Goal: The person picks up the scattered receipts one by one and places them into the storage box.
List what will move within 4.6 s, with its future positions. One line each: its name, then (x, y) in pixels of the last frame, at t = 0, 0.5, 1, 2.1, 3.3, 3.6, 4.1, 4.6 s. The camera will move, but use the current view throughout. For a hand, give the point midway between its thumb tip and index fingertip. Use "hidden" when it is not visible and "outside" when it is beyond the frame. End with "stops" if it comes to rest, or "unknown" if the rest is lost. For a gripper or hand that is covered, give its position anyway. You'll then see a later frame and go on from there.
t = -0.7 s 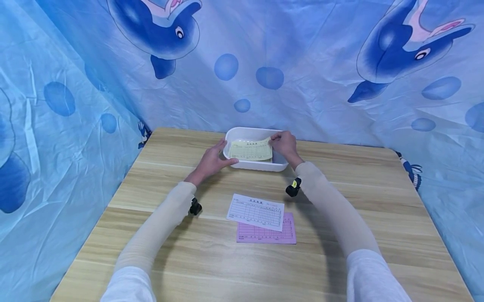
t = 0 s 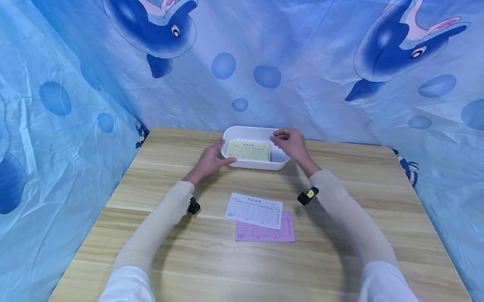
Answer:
white paper receipt: (254, 210) (254, 210) (254, 210) (254, 210) (254, 210) (257, 208) (261, 203) (262, 197)
right hand: (268, 136) (272, 155) (276, 179) (275, 205) (276, 209) (278, 207) (282, 198) (283, 190)

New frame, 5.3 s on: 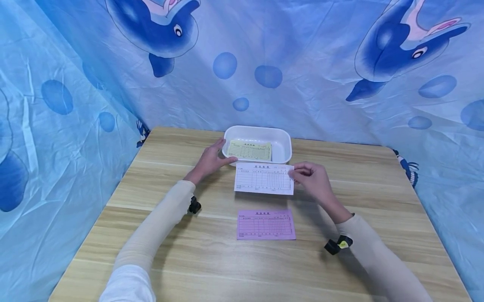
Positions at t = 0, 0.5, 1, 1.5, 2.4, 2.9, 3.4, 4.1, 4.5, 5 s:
white paper receipt: (264, 179) (265, 161) (262, 142) (259, 136) (251, 145) (249, 149) stops
right hand: (287, 171) (287, 151) (285, 134) (279, 130) (267, 137) (264, 139) (266, 137) (273, 144) (281, 169) (284, 194)

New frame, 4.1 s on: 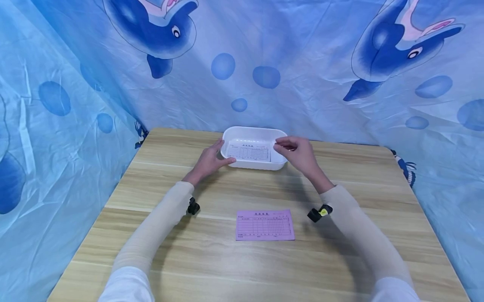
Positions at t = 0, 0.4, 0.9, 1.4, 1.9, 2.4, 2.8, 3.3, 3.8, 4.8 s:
pink paper receipt: (265, 225) (265, 225) (265, 225) (265, 225) (265, 225) (265, 226) (267, 225) (269, 210) (269, 194) (266, 149)
right hand: (271, 144) (279, 169) (282, 194) (283, 211) (282, 216) (284, 218) (285, 216) (290, 205) (292, 188) (287, 144)

